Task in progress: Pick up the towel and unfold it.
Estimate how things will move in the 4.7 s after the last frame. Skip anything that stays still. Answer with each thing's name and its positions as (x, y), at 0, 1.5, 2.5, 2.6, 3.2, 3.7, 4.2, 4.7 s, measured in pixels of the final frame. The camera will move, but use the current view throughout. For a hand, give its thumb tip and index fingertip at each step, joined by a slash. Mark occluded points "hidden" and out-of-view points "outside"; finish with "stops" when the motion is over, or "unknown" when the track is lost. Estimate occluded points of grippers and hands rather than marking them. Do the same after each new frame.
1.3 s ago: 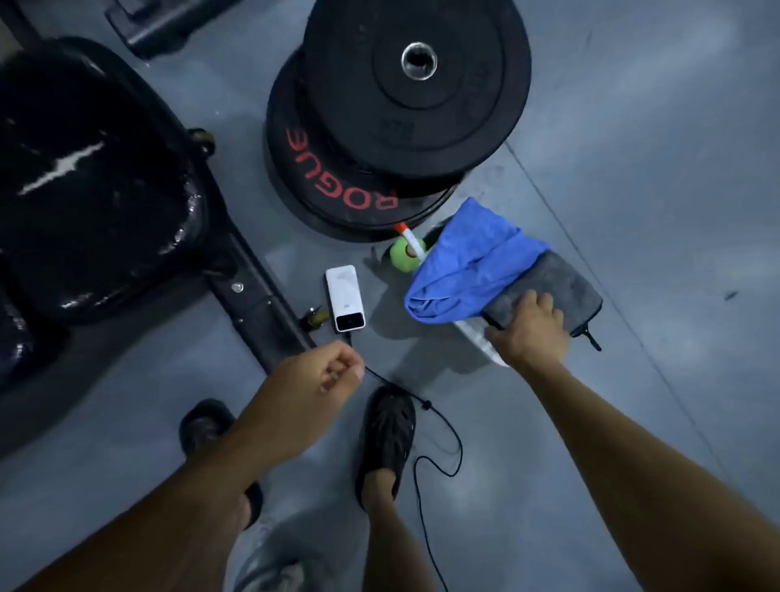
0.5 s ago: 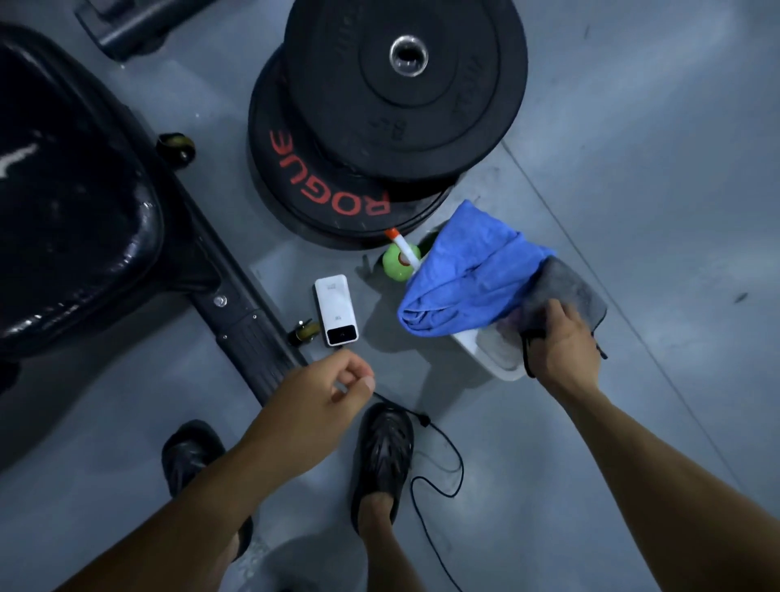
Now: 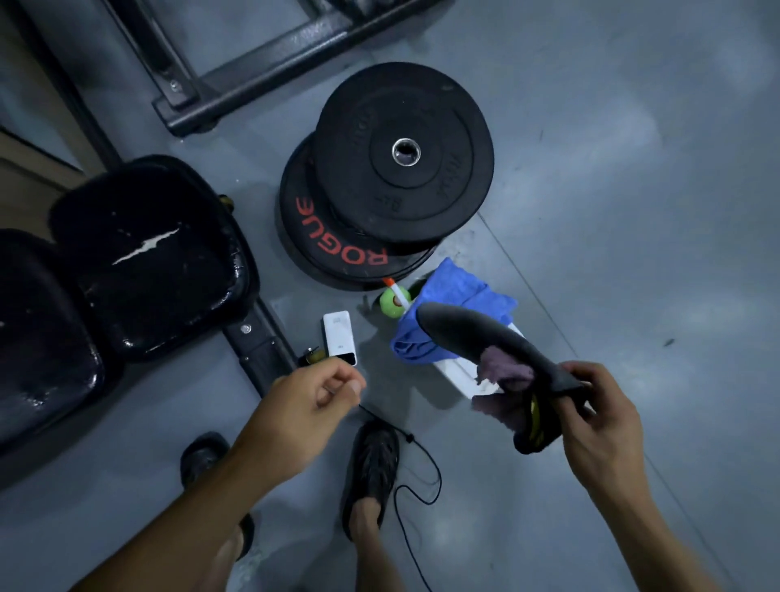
gray towel: (512, 360) (445, 377) outside outside outside outside outside outside
small purple rag: (503, 372) hidden (466, 362) stops
left hand: (357, 384)/(363, 391) (383, 400)/(422, 312) outside outside outside outside outside outside
right hand: (556, 391)/(554, 381) (445, 339)/(418, 353) outside outside outside outside outside outside

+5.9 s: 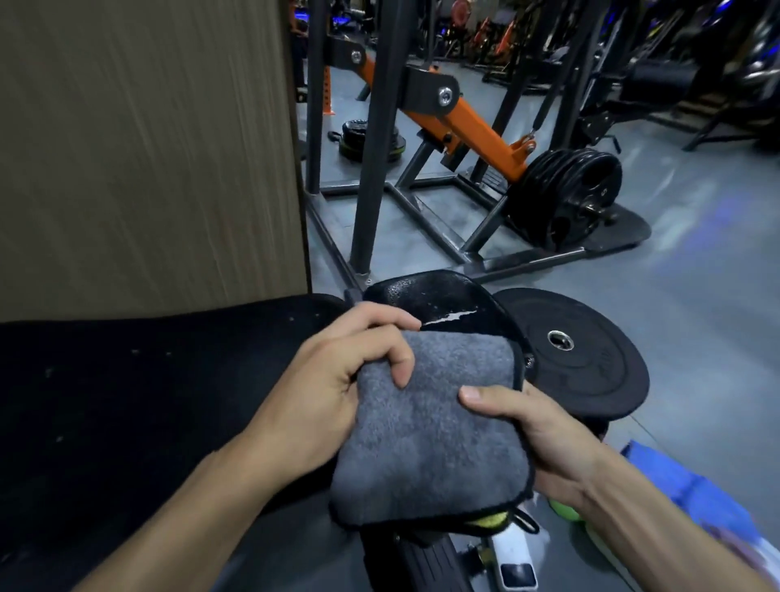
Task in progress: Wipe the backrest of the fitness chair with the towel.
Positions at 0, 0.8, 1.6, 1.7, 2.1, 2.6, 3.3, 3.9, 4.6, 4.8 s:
gray towel: (434, 430) (534, 342) (443, 394) (521, 366) (462, 350) (482, 316) (369, 348) (429, 292) (441, 272) (374, 332)
left hand: (388, 375)/(406, 386) (320, 455)/(354, 474) (323, 356)/(354, 363) (295, 353)/(329, 360) (329, 346)/(359, 345) (285, 344)/(300, 289) (282, 342)/(300, 303) (259, 335)/(280, 299) (229, 333)/(251, 295) (255, 334)/(271, 296)
right hand: (460, 404)/(429, 383) (519, 376)/(535, 329) (453, 456)/(420, 382) (510, 399)/(501, 344) (480, 395)/(463, 334) (490, 354)/(479, 310) (372, 412)/(351, 345) (437, 324)/(425, 292) (423, 294)/(433, 271) (405, 383)/(370, 326)

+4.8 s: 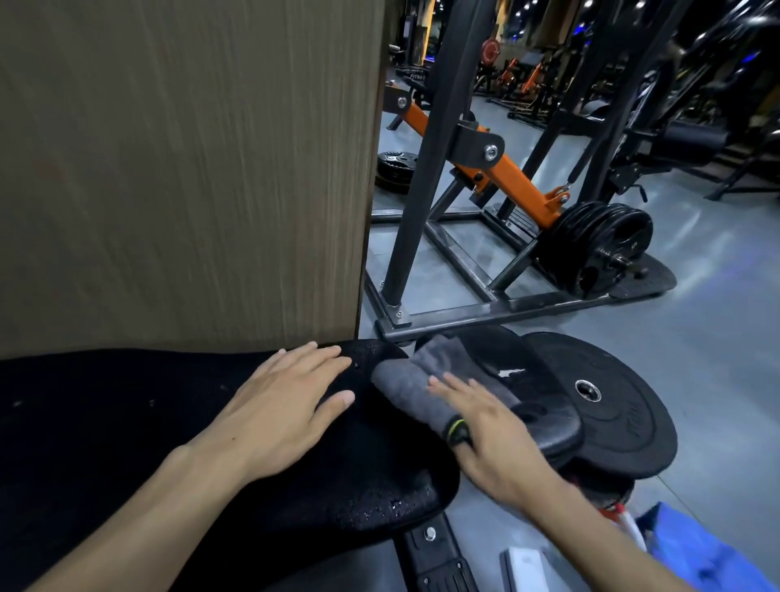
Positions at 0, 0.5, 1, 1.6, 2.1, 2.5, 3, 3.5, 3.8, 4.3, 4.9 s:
gray towel: (436, 387) (550, 422) (535, 418) (503, 376) (461, 367) (486, 405) (488, 410) (540, 326) (508, 367) (524, 466) (480, 463)
left hand: (349, 391)/(353, 350) (360, 398)/(363, 355) (363, 406)/(366, 361) (369, 415)/(371, 370) (358, 402)/(358, 361) (363, 393)/(363, 352) (375, 396)/(378, 357) (397, 395)/(398, 358) (373, 390)/(380, 357) (362, 407)/(369, 376) (337, 418)/(353, 375)
right hand: (466, 438)/(432, 380) (552, 490)/(537, 416) (527, 477)/(519, 409) (483, 406)/(493, 357) (452, 402)/(437, 357) (474, 447)/(453, 404) (481, 459)/(452, 411) (525, 327)/(532, 348) (485, 394)/(482, 350) (491, 537)/(495, 442) (467, 544)/(455, 453)

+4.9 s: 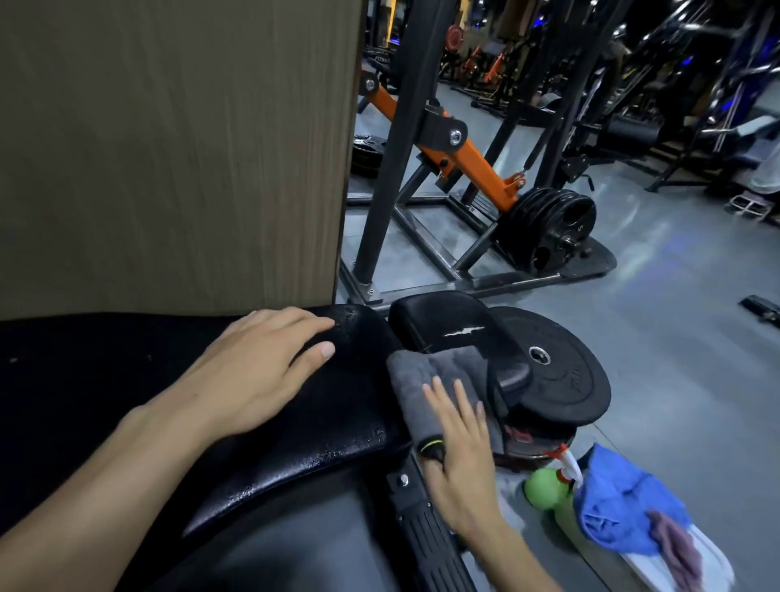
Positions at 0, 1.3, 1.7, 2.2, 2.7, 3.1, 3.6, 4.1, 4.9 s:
gray towel: (442, 394) (354, 432) (272, 487) (343, 439) (407, 382) (340, 399) (386, 388) (363, 407) (452, 333)
left hand: (328, 345)/(336, 320) (219, 405)/(237, 360) (186, 394)/(202, 346) (202, 396)/(218, 351) (182, 376)/(202, 337) (196, 380)/(209, 342) (205, 379)/(219, 342) (209, 380)/(223, 345) (217, 379)/(230, 344)
right hand: (432, 459)/(422, 387) (380, 489)/(342, 423) (309, 567)/(259, 480) (369, 511)/(334, 426) (421, 432)/(406, 373) (366, 457)/(336, 389) (328, 405)/(360, 369) (305, 453)/(337, 423) (440, 298)/(472, 304)

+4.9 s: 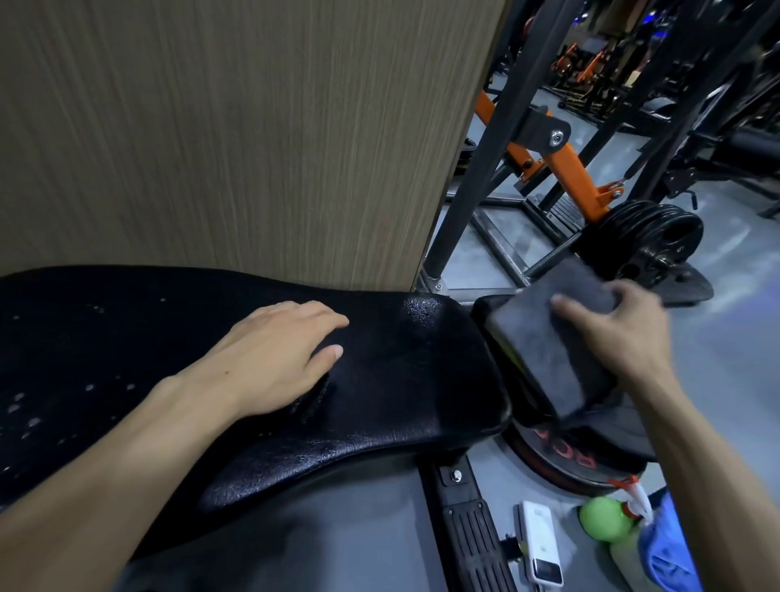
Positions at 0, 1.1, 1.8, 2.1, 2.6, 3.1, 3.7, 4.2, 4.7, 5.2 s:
gray towel: (557, 338) (477, 384) (416, 374) (524, 354) (407, 346) (407, 314) (457, 302) (465, 308) (462, 307) (338, 290)
left hand: (340, 342)/(349, 313) (331, 344)/(340, 311) (344, 330)/(350, 299) (339, 335)/(346, 308) (341, 325)/(338, 292) (307, 301)/(304, 271) (258, 308)/(262, 278) (238, 313)/(246, 282) (223, 317)/(241, 287) (193, 307)/(206, 275)
right hand: (551, 300)/(582, 311) (437, 356)/(472, 325) (362, 390)/(386, 321) (454, 339)/(498, 309) (359, 379)/(362, 329) (367, 335)/(366, 303) (417, 281)/(434, 284) (427, 297)/(434, 293) (425, 294)/(430, 303) (299, 289)/(310, 285)

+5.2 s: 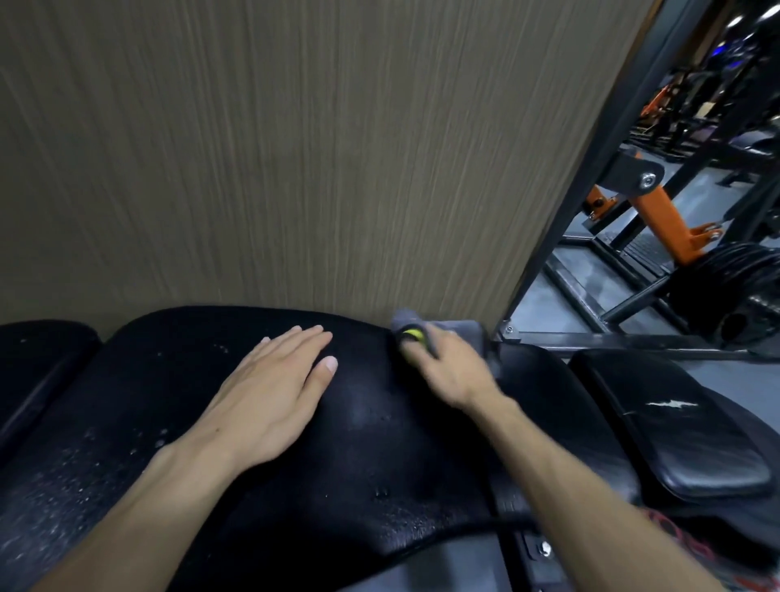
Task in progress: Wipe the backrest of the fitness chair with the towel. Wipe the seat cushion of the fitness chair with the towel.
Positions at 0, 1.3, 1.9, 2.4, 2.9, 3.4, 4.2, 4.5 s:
gray towel: (441, 341) (410, 345) (503, 467) (488, 505) (419, 525) (274, 576) (381, 531) (345, 519)
left hand: (328, 360)/(330, 325) (263, 407)/(266, 366) outside/(116, 580) outside/(120, 581) outside outside outside outside
right hand: (406, 339)/(410, 332) (374, 352)/(381, 333) (455, 492)/(459, 441) (439, 535)/(446, 474) (384, 585)/(379, 505) outside/(230, 554) (311, 575)/(343, 501) outside/(316, 509)

